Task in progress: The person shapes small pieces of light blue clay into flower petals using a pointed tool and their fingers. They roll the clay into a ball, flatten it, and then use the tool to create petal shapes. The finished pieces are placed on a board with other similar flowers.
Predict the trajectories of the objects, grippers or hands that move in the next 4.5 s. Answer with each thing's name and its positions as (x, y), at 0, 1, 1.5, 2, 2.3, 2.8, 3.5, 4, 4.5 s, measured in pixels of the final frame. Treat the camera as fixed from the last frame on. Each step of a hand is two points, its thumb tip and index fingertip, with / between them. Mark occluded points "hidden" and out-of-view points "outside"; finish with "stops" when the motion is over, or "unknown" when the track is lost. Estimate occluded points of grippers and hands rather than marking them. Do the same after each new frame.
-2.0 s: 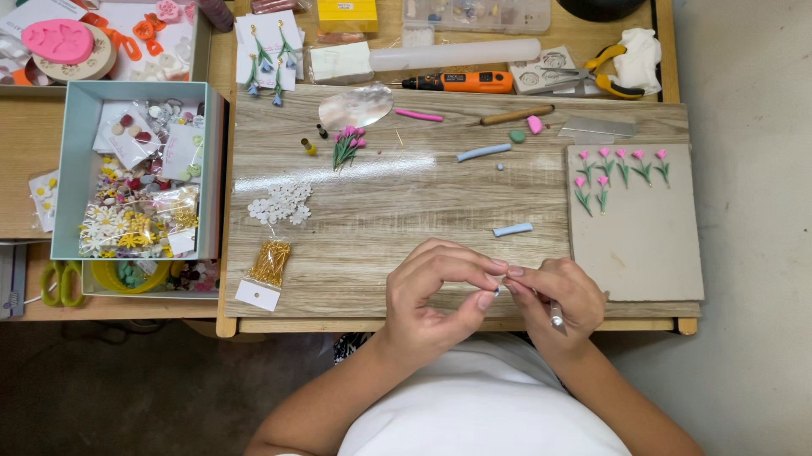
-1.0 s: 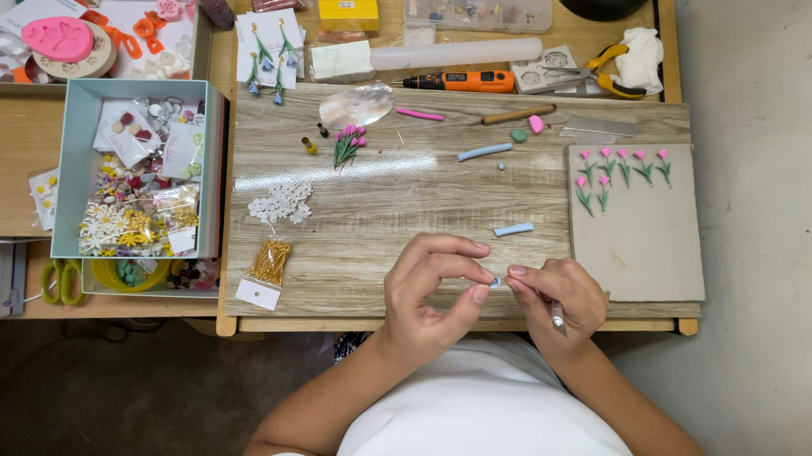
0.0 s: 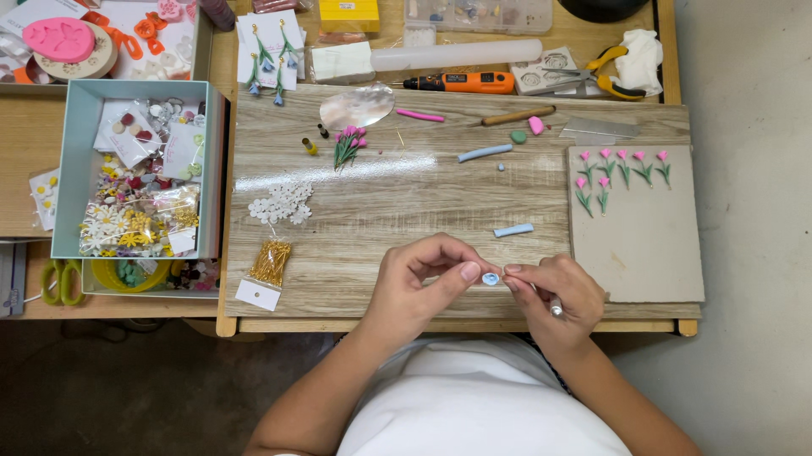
small light blue clay flower: (490, 279) (483, 280) (482, 278) (483, 276) (498, 277) (528, 306) (524, 309) (524, 303) (522, 301)
silver craft knife: (556, 307) (548, 306) (548, 303) (548, 303) (560, 297) (566, 288) stops
left hand: (478, 267)/(482, 269) (479, 271)/(477, 271) (481, 270)/(481, 268) (480, 267)/(480, 263) (466, 249)/(487, 252) (527, 320)/(530, 286) (525, 319)/(531, 292) (523, 320)/(528, 287) (521, 313)/(524, 287)
right hand: (506, 275)/(509, 269) (500, 278)/(502, 273) (500, 277)/(502, 272) (501, 276)/(503, 269) (507, 273)/(507, 268) (511, 302)/(520, 297) (515, 308)/(522, 308) (518, 302)/(523, 299) (519, 300)/(521, 300)

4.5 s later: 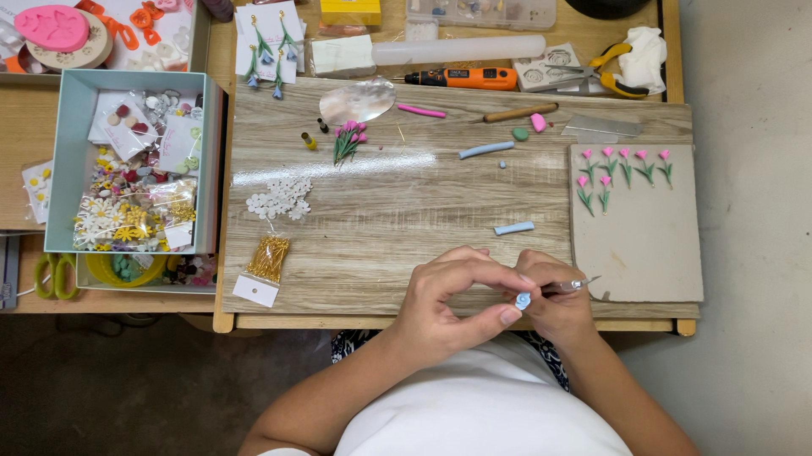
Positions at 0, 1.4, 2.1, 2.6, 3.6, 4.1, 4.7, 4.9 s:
small light blue clay flower: (523, 300) (508, 240) (466, 204) (517, 197) (548, 174) (549, 166) stops
silver craft knife: (567, 286) (545, 279) (591, 256) (629, 244) (636, 250) (604, 242) (548, 281) (575, 288)
thin gold head pin: hidden (508, 254) (466, 218) (511, 210) (540, 183) (540, 176) (533, 182) (533, 182)
left hand: (522, 312)/(526, 286) (508, 258)/(506, 256) (470, 229)/(468, 225) (510, 221)/(504, 217) (535, 193)/(525, 195) (530, 186)/(518, 184) (496, 250)/(490, 227) (501, 243)/(493, 228)
right hand: (519, 299)/(521, 298) (499, 264)/(511, 264) (558, 244)/(547, 239) (630, 250)/(616, 238) (639, 253)/(628, 242) (605, 250)/(597, 237) (544, 276)/(553, 263) (558, 277)/(568, 275)

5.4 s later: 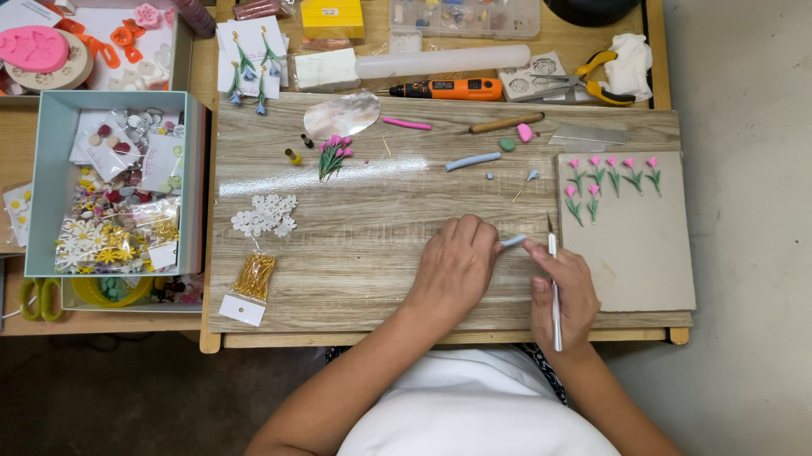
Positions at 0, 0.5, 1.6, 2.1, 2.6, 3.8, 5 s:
small light blue clay flower: (533, 175) (533, 175) (533, 175) (533, 175) (533, 175) (508, 180) (468, 283)
silver craft knife: (554, 286) (543, 293) (513, 346) (534, 277) (544, 258) (508, 241) (508, 241)
short light blue clay piece: (511, 242) (495, 261) (495, 290) (462, 269) (474, 266) (455, 250) (453, 249)
left hand: (500, 248)/(486, 245) (482, 251)/(474, 259) (494, 304)/(480, 303) (464, 272)/(441, 287) (468, 260)/(451, 268) (455, 259)/(452, 240) (475, 283)/(482, 270)
right hand: (539, 276)/(532, 256) (498, 270)/(497, 257) (502, 294)/(486, 278) (518, 268)/(528, 264) (507, 272)/(523, 238) (526, 206)/(531, 211) (472, 279)/(487, 274)

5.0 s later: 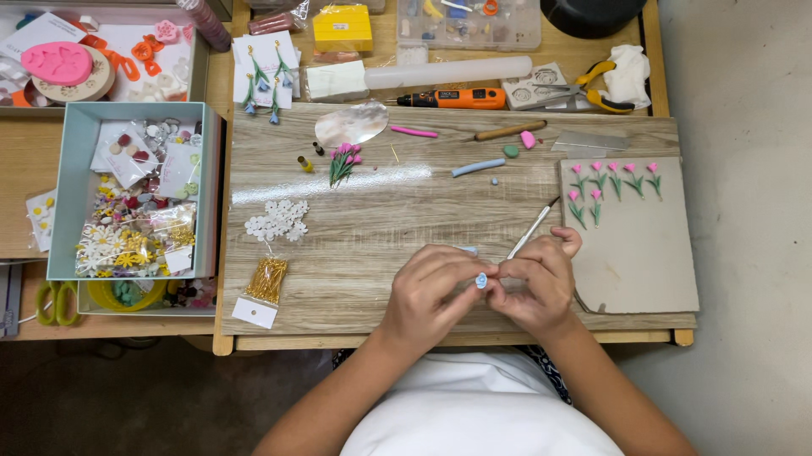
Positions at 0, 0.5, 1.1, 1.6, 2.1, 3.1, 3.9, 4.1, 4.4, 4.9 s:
small light blue clay flower: (481, 281) (471, 279) (459, 263) (468, 258) (481, 262) (470, 266) (475, 270) stops
thin gold head pin: hidden (498, 267) (501, 238) (503, 213) stops
left hand: (486, 282)/(493, 269) (481, 275)/(486, 267) (464, 261)/(469, 254) (463, 262)/(460, 260) (469, 276)/(475, 257) (462, 264)/(475, 268) (466, 263)/(476, 265) stops
right hand: (483, 279)/(496, 275) (491, 265)/(501, 265) (522, 224)/(525, 225) (468, 274)/(473, 247) (478, 269)/(482, 254) (480, 278)/(488, 256) (484, 279)/(490, 269) (483, 278)/(487, 270) (480, 277)/(484, 267) (479, 278)/(485, 264)

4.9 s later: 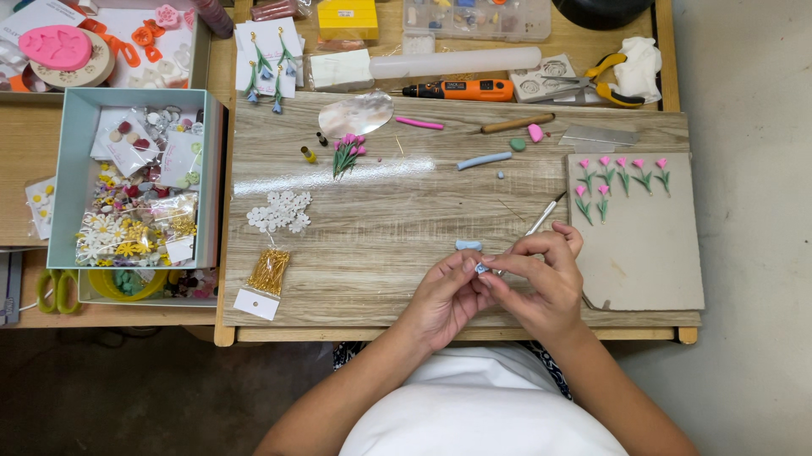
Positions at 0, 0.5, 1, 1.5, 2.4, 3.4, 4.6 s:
small light blue clay flower: (480, 269) (478, 266) (478, 272) (478, 271) (501, 266) hidden hidden
short light blue clay piece: (468, 244) (468, 244) (468, 244) (468, 244) (468, 244) (464, 209) (460, 233)
tiny blue clay ball: (500, 175) (500, 175) (500, 175) (500, 175) (500, 175) (500, 175) (479, 236)
left hand: (471, 260)/(485, 261) (468, 256)/(483, 265) (470, 258)/(483, 265) (472, 257)/(489, 263) (478, 257)/(494, 263) (464, 221)/(464, 209) (454, 230)/(463, 231)
right hand: (482, 274)/(488, 260) (491, 272)/(497, 260) (477, 280)/(484, 261) (476, 288)/(487, 258) (501, 255)/(505, 254) (497, 205)/(500, 191) (481, 238)/(483, 234)

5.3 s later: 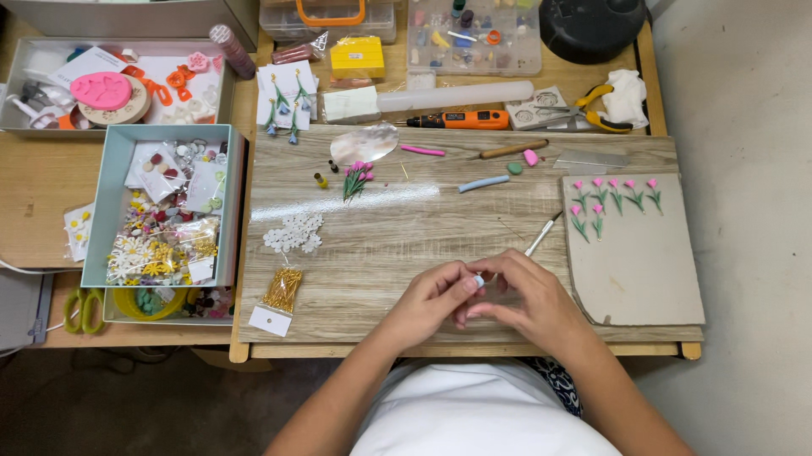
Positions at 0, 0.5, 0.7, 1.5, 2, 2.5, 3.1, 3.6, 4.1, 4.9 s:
short light blue clay piece: (480, 282) (486, 301) (492, 313) (485, 309) (487, 310) (476, 295) (465, 280) (467, 282) hidden hidden
left hand: (475, 280)/(479, 292) (483, 283)/(469, 311) (488, 305)/(467, 323) (484, 291)/(457, 322) (505, 330)/(470, 326) (480, 291)/(464, 314) (459, 271)/(449, 289) stops
right hand: (467, 309)/(472, 264) (476, 307)/(499, 309) (475, 321)/(504, 331) (490, 336)/(498, 333) (475, 321)/(506, 320) (469, 312)/(479, 307) (481, 265)/(511, 227) (535, 231)/(538, 214) (526, 243)/(536, 217) (522, 247)/(536, 204)

